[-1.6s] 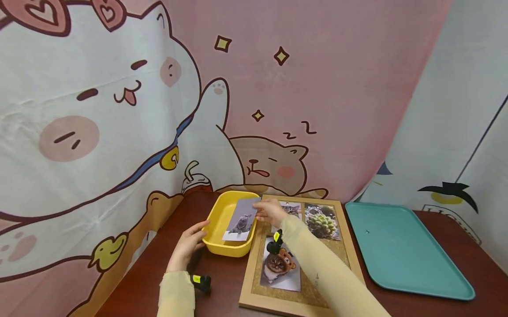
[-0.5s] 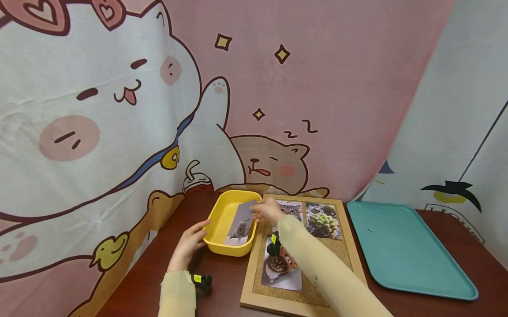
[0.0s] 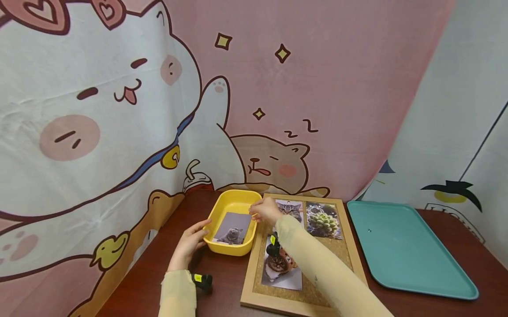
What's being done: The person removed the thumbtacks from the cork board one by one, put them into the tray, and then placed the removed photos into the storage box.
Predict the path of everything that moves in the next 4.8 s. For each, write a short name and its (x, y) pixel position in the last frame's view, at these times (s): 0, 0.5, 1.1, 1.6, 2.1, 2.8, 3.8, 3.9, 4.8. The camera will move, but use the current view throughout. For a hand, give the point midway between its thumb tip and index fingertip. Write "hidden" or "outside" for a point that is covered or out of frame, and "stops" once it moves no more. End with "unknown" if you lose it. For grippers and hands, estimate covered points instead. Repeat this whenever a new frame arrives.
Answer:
left hand: (215, 227) (215, 226) (214, 227) (214, 226) (214, 224) (245, 211) (304, 280) stops
right hand: (255, 210) (258, 212) (286, 222) (291, 235) (291, 238) stops

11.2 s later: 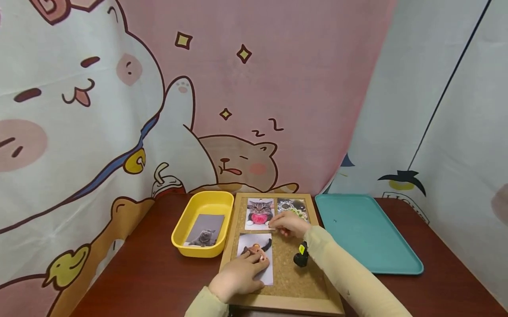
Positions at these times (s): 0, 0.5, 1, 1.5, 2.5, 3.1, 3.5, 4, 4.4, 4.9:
small silver thumbtack: (269, 225) (288, 216) (310, 209) (324, 211) (332, 219) stops
right hand: (275, 226) (295, 216) (316, 208) (329, 210) (338, 219) (338, 215) (322, 207) (298, 213) (284, 227) (279, 233)

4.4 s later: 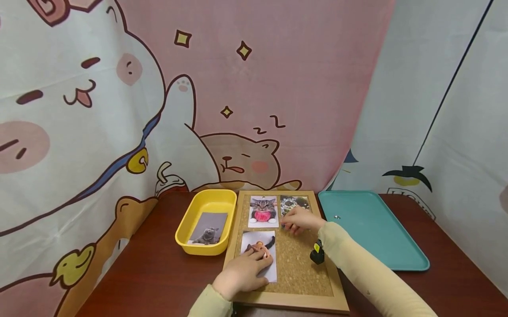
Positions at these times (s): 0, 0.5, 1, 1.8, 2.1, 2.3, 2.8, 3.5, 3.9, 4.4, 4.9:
right hand: (287, 225) (282, 231) (280, 230) (275, 232) (276, 243) stops

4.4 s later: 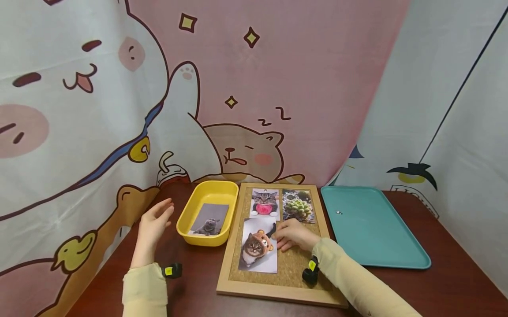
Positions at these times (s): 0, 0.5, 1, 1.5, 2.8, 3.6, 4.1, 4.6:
photo of cat in orange animal hat: (259, 246) (259, 245) (258, 245) (259, 243) (259, 227) (257, 215) (255, 212) (252, 211)
left hand: (176, 203) (180, 214) (184, 216) stops
right hand: (278, 238) (278, 237) (279, 238) (280, 236) (281, 222) (280, 208) (278, 206) (274, 206)

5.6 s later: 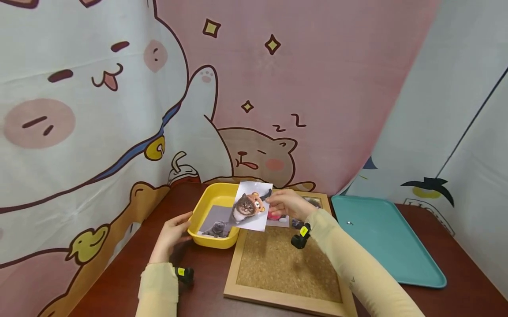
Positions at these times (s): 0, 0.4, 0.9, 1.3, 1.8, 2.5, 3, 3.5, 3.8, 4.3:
photo of cat in orange animal hat: (251, 206) (244, 204) (239, 205) (235, 204) (229, 206) (226, 209) (225, 211) (223, 212) (221, 214) (219, 216)
right hand: (274, 202) (268, 200) (262, 200) (257, 199) (251, 200) (245, 203) (241, 205) (237, 207) (235, 208) (235, 210)

